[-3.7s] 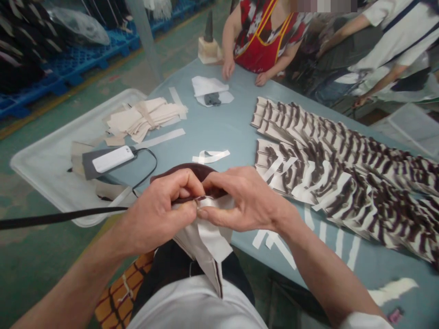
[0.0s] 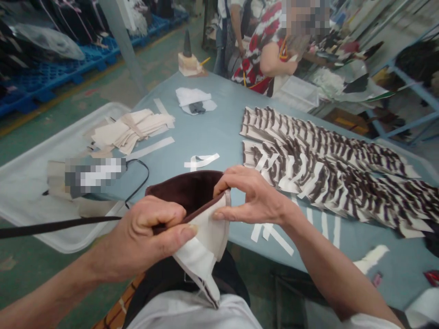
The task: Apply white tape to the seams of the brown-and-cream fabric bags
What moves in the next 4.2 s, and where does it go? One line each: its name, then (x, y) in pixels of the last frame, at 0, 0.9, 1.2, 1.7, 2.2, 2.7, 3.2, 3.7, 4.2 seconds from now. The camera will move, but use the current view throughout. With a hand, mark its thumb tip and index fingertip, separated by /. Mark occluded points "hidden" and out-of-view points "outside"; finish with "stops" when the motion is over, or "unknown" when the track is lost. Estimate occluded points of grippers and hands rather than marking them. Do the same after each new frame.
brown-and-cream fabric bag: (198, 224) (203, 250) (201, 252) (210, 267) (219, 267) (223, 261) (216, 250) (214, 246) (212, 246)
left hand: (192, 224)/(152, 243) (191, 207)/(199, 215) (192, 214)/(200, 221) (185, 222)/(194, 233) (210, 234)/(211, 250) (213, 242)/(210, 250) (206, 225)/(208, 235) (209, 227)/(203, 239) (201, 225)/(193, 238)
right hand: (207, 221)/(215, 203) (177, 245)/(219, 208) (185, 250)/(214, 213) (199, 234)/(211, 229) (215, 239)/(226, 241) (222, 239)/(227, 241) (219, 222)/(222, 231) (224, 217)/(219, 226) (211, 214)/(211, 219)

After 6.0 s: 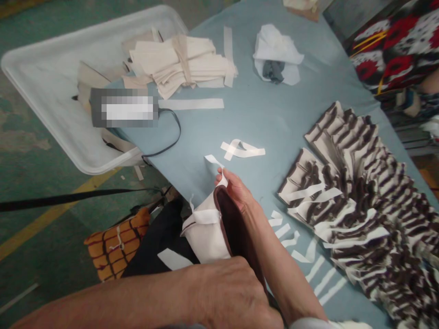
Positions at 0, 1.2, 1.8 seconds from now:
brown-and-cream fabric bag: (223, 233) (234, 250) (240, 255)
white tape strip: (174, 260) (207, 270) (208, 270)
white tape strip: (217, 167) (271, 196) (258, 189)
left hand: outside/(250, 327) outside outside
right hand: (219, 166)/(218, 171) (273, 187)/(270, 198) (268, 223)/(263, 237)

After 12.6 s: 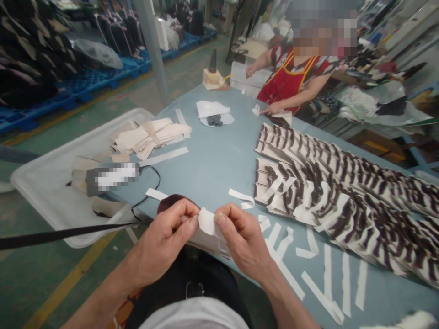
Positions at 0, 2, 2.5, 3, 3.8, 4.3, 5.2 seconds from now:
brown-and-cream fabric bag: (195, 233) hidden hidden hidden (208, 277) (208, 282) (202, 262)
white tape strip: (209, 222) hidden hidden (261, 242) (222, 260) (219, 256) (208, 240)

